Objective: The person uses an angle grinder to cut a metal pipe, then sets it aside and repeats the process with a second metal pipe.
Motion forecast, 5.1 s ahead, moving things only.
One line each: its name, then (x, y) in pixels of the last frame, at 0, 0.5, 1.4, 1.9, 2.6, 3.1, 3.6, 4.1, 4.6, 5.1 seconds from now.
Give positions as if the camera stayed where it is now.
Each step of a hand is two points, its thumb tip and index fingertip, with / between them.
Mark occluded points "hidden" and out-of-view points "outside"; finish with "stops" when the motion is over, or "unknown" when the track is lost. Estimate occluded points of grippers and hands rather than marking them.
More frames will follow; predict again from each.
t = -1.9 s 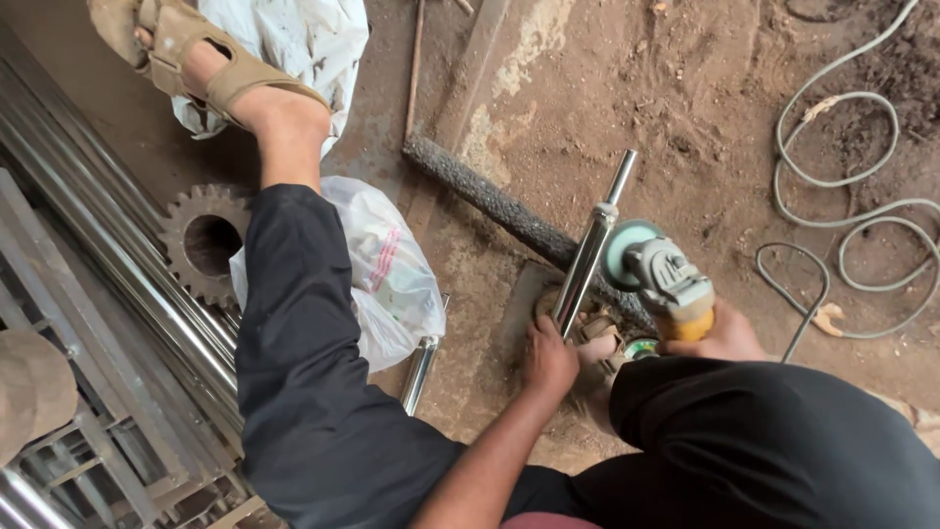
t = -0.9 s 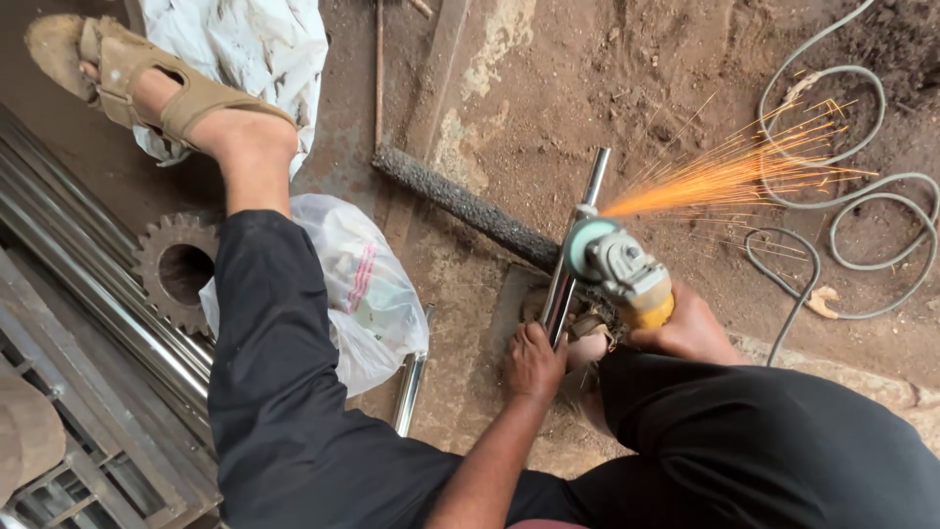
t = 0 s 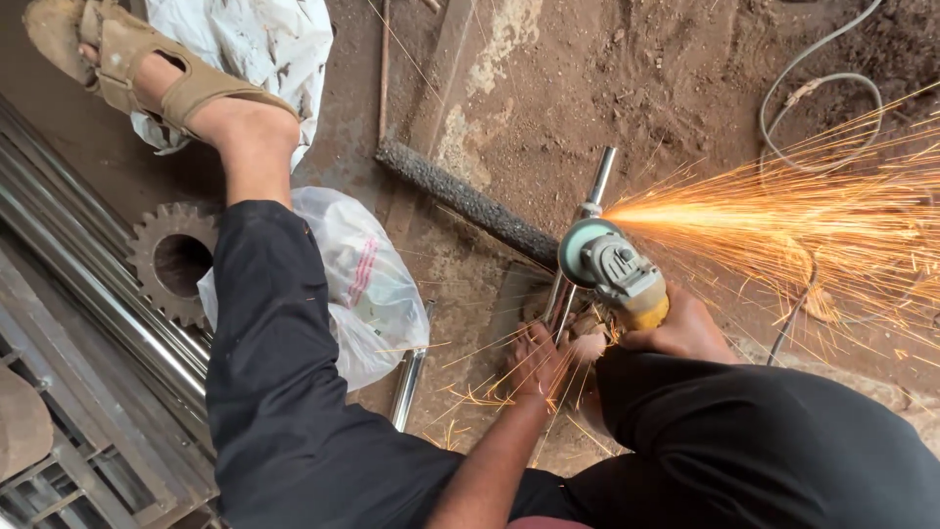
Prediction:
yellow angle grinder: (629, 285) (634, 279) (630, 283) (636, 275) (638, 280) (637, 281) (687, 265) (674, 239) (649, 231) (644, 229)
shiny steel pipe with narrow end shaft: (558, 306) (561, 304) (560, 304) (561, 303) (559, 303) (559, 304) (562, 301) (568, 295) (572, 288) (574, 290)
left hand: (568, 326)/(537, 329) (566, 335)/(540, 332) (569, 334)/(541, 329) (569, 336)/(540, 326) (569, 335)/(539, 325) (570, 335)/(540, 329) (570, 336)/(540, 322) (574, 329)/(548, 317) (577, 324)/(549, 305) (581, 324)/(553, 308)
right hand: (625, 338)/(638, 292) (629, 335)/(644, 289) (628, 337)/(637, 289) (630, 332)/(642, 289) (633, 336)/(647, 292) (630, 338)/(641, 291) (670, 320)/(690, 278) (647, 286)/(672, 246) (630, 275)/(653, 234) (627, 273)/(649, 231)

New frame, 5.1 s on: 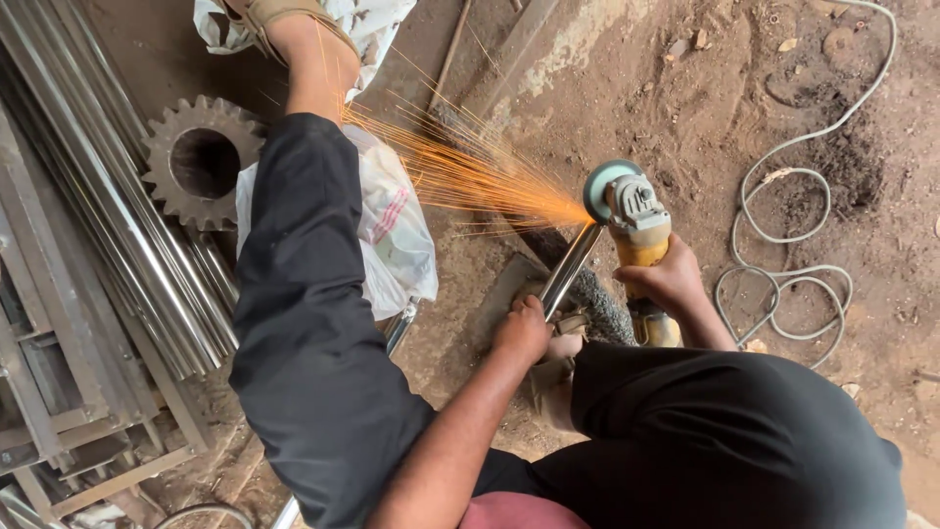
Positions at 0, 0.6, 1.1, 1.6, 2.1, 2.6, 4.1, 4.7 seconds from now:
yellow angle grinder: (642, 238) (643, 235) (646, 234) (644, 229) (645, 230) (646, 226) (644, 226) (688, 213)
left hand: (552, 326)/(529, 305) (549, 321)/(530, 302) (548, 323)/(532, 302) (553, 316)/(534, 302) (543, 307)/(537, 305) (546, 309)/(539, 303) (546, 319)/(540, 305) (556, 330)/(542, 301)
right hand: (620, 272)/(642, 243) (620, 272)/(638, 245) (623, 270)/(642, 246) (624, 267)/(643, 239) (627, 270)/(647, 236) (630, 269)/(648, 236) (629, 271)/(647, 237) (656, 255)/(678, 223)

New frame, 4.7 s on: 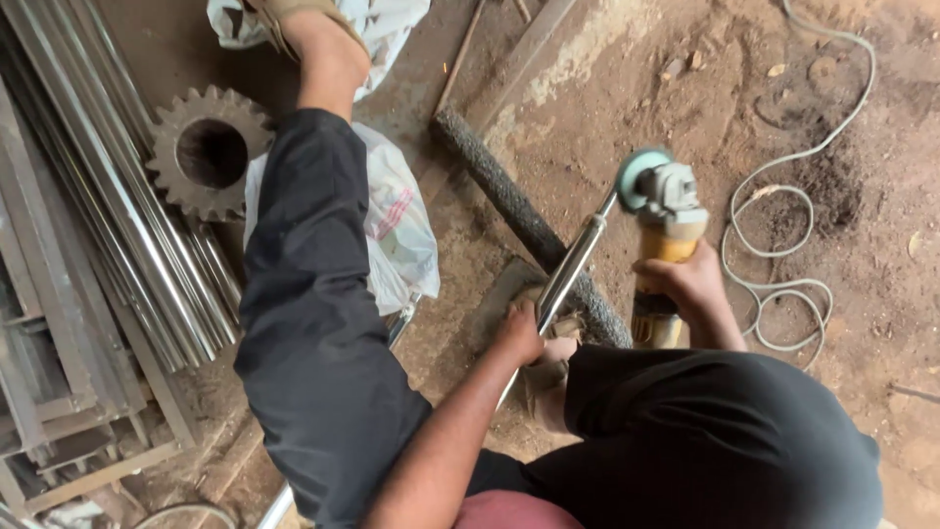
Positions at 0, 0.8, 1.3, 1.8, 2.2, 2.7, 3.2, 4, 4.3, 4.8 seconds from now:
yellow angle grinder: (670, 229) (670, 242) (632, 242) (622, 238) (614, 239) (615, 240) (619, 239) (635, 234) (631, 240) (617, 237)
left hand: (541, 343)/(529, 314) (536, 341)/(524, 316) (526, 325)/(518, 320) (523, 323)/(516, 319) (522, 321)/(518, 322) (524, 320)/(518, 319) (526, 324)/(520, 318) (530, 332)/(518, 317) (531, 326)/(519, 317) (526, 321)/(519, 319)
right hand: (640, 267)/(660, 239) (641, 277)/(663, 252) (613, 281)/(630, 255) (605, 275)/(624, 247) (598, 275)/(621, 246) (601, 278)/(620, 245) (601, 276)/(620, 245) (610, 271)/(633, 243) (609, 278)/(632, 246) (600, 275)/(624, 244)

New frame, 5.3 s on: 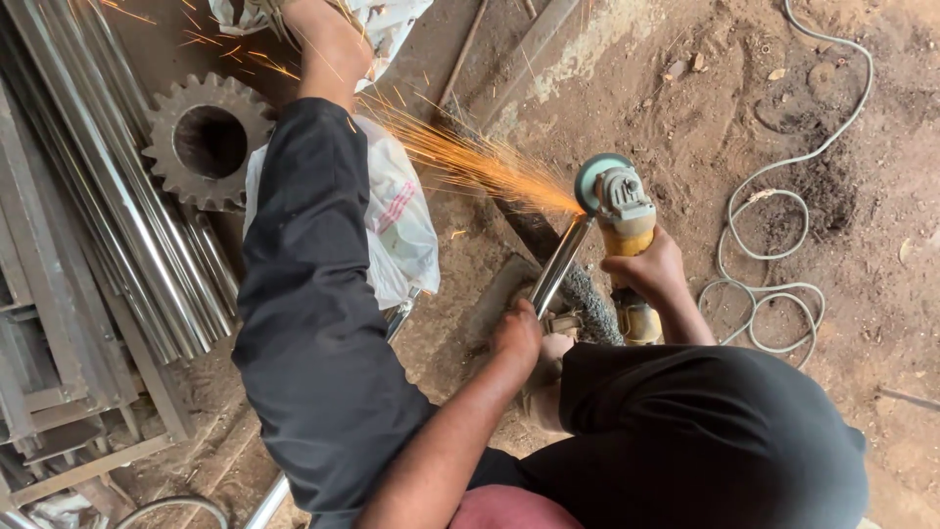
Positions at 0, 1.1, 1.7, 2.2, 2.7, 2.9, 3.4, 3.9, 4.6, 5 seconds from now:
yellow angle grinder: (627, 225) (633, 223) (640, 235) (626, 234) (629, 233) (630, 228) (654, 236) (631, 235) (642, 234) (679, 286)
left hand: (527, 312)/(521, 314) (525, 311)/(519, 313) (536, 339)/(518, 305) (536, 338)/(519, 309) (534, 338)/(521, 314) (535, 337)/(519, 308) (539, 340)/(515, 299) (545, 347)/(518, 304) (538, 345)/(521, 309) (535, 329)/(523, 307)
right hand: (608, 263)/(632, 236) (614, 264)/(636, 235) (616, 269)/(638, 246) (607, 273)/(627, 245) (612, 270)/(631, 245) (611, 266)/(633, 238) (627, 273)/(649, 248) (614, 271)/(634, 245) (621, 273)/(641, 247) (651, 319)/(676, 296)

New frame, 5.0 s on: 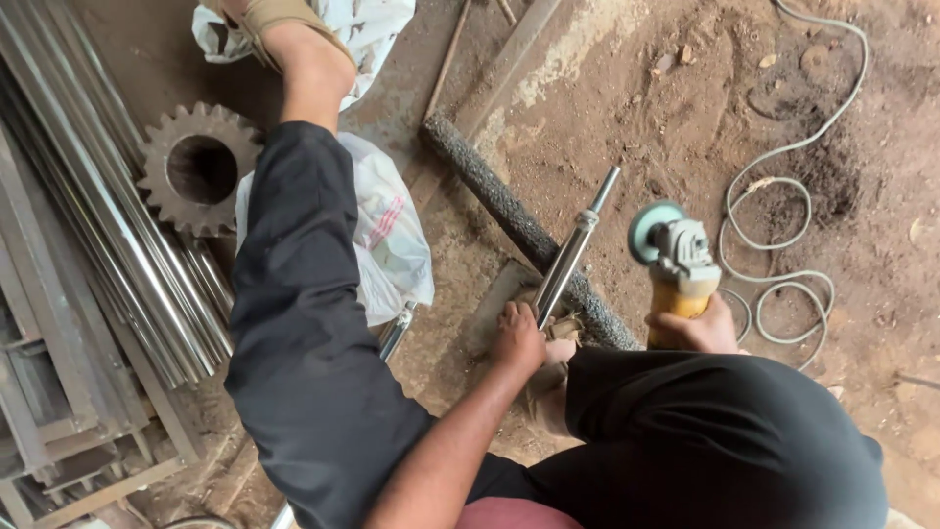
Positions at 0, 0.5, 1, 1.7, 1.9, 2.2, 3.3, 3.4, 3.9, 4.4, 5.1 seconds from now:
yellow angle grinder: (683, 281) (638, 279) (630, 280) (625, 279) (628, 271) (630, 274) (628, 285) stops
left hand: (540, 334)/(527, 313) (560, 332)/(525, 329) (555, 332)/(524, 329) (554, 333)/(523, 332) (552, 334)/(521, 331) (551, 332)/(521, 329) (544, 342)/(514, 330) (544, 342)/(511, 321) stops
right hand: (656, 318)/(680, 291) (623, 324)/(636, 294) (620, 323)/(635, 293) (616, 325)/(632, 294) (619, 315)/(633, 288) (621, 319)/(638, 289) (618, 329)/(623, 309) (619, 328)/(623, 307) (613, 328)/(627, 292) stops

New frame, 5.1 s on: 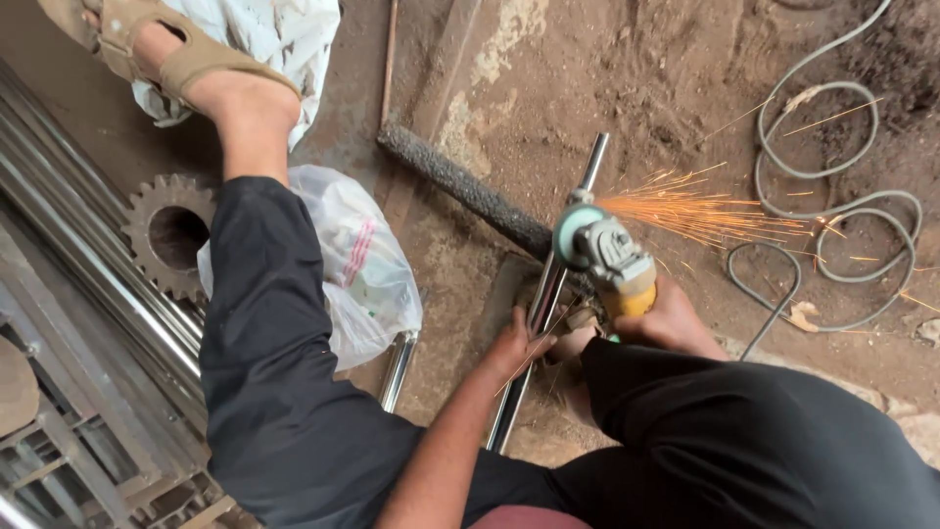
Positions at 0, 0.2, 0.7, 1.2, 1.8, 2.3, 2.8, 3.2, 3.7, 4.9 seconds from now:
left hand: (553, 339)/(526, 316) (553, 342)/(516, 306) (548, 344)/(516, 306) (561, 345)/(520, 296) (561, 343)/(521, 308) (555, 346)/(515, 304) (552, 342)/(543, 303) (552, 343)/(531, 305) (542, 344)/(544, 306) (539, 345)/(543, 316)
right hand: (616, 321)/(626, 276) (625, 325)/(637, 284) (614, 328)/(619, 286) (614, 325)/(630, 281) (614, 320)/(623, 278) (626, 317)/(637, 286) (614, 322)/(616, 274) (617, 314)/(622, 280) (616, 317)/(621, 274) (622, 316)/(618, 300)

